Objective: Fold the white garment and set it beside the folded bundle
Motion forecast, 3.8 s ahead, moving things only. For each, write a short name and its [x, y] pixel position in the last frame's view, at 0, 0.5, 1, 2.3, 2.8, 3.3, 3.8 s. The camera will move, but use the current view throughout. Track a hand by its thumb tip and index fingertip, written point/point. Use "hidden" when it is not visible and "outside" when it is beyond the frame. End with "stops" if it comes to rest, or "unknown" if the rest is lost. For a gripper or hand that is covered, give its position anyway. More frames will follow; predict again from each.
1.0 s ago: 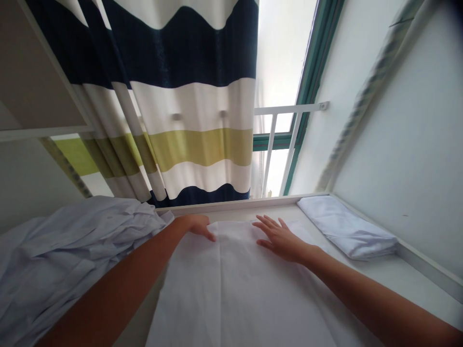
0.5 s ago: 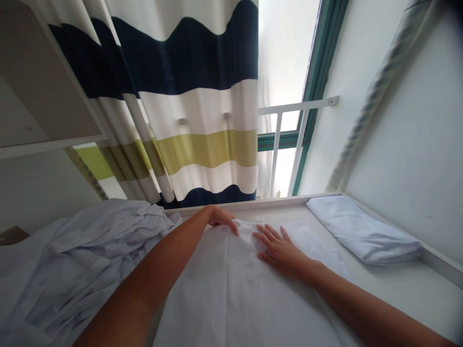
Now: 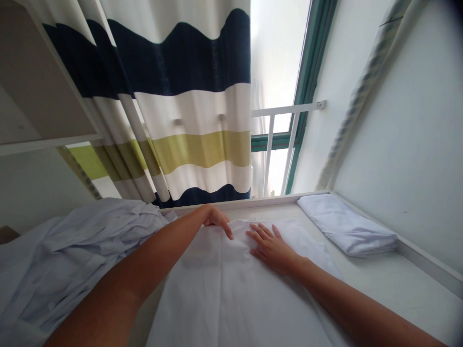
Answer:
white garment: [246, 289] [246, 289] [245, 289] [253, 300] [250, 297] stops
left hand: [232, 240]/[233, 241] [229, 242]/[239, 238] [241, 224]/[239, 216] [210, 256]/[209, 238] [203, 245]/[200, 229] [196, 265]/[197, 246] outside/[208, 301]
right hand: [252, 251]/[246, 233] [251, 252]/[246, 233] [251, 252]/[246, 234] [279, 224]/[282, 218] [274, 220]/[272, 214] [287, 248]/[286, 231] [316, 291]/[312, 262]

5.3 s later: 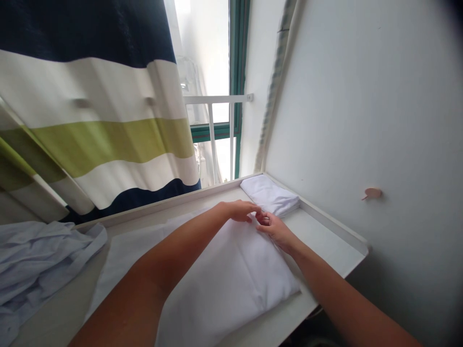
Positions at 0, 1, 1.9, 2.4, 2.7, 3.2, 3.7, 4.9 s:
white garment: [217, 272] [205, 285] [191, 286] [178, 312] [171, 337] outside [201, 317] [230, 278]
left hand: [252, 222]/[258, 219] [207, 266]/[212, 252] [134, 246]/[126, 246] [97, 295]/[97, 288] [77, 335]/[91, 313] [31, 346]/[61, 328] [168, 216]/[175, 207] [210, 216]/[207, 219]
right hand: [255, 226]/[255, 219] [250, 246]/[251, 226] outside outside outside unknown

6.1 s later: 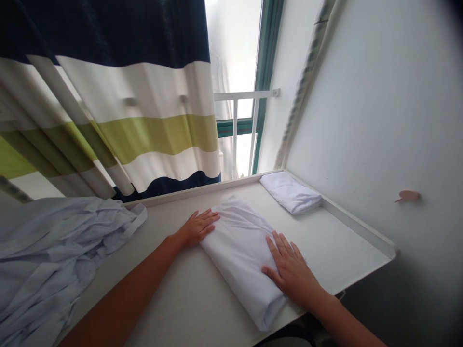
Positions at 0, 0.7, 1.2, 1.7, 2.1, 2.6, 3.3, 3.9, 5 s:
white garment: [245, 255] [246, 256] [243, 258] [244, 256] [230, 274] [231, 296] [232, 292] [232, 248] [221, 243]
left hand: [214, 226]/[221, 217] [228, 287]/[236, 249] [230, 297]/[242, 264] [246, 321]/[257, 292] outside/[214, 316] outside/[210, 337] [197, 328]/[213, 309] [201, 252]/[202, 257] [211, 239]/[212, 223]
right hand: [263, 265]/[267, 238] [264, 260]/[263, 236] [253, 234]/[252, 217] [268, 246]/[266, 233] outside/[248, 287] outside [279, 341]/[250, 321] [258, 237]/[249, 239] [226, 259]/[227, 227]

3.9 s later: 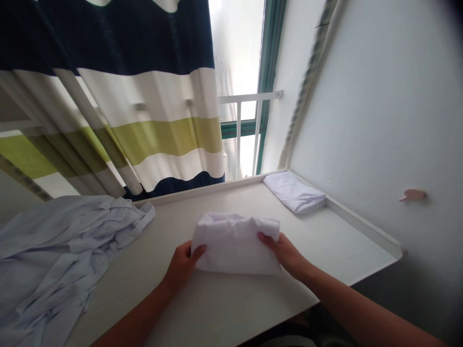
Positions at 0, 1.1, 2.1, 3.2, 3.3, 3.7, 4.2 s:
white garment: [236, 244] [225, 239] [345, 244] [296, 181] [296, 180] [293, 184] [297, 183]
left hand: [206, 247]/[207, 252] [216, 235]/[217, 220] [312, 240]/[314, 227] [273, 171]/[270, 172] [266, 182]/[264, 182] [275, 192]/[273, 191] [290, 186]/[287, 185]
right hand: [260, 233]/[253, 236] [230, 254]/[231, 225] [328, 271]/[334, 247] [287, 194]/[282, 182] [288, 202]/[283, 185] [314, 201]/[299, 190] [317, 203]/[303, 193]

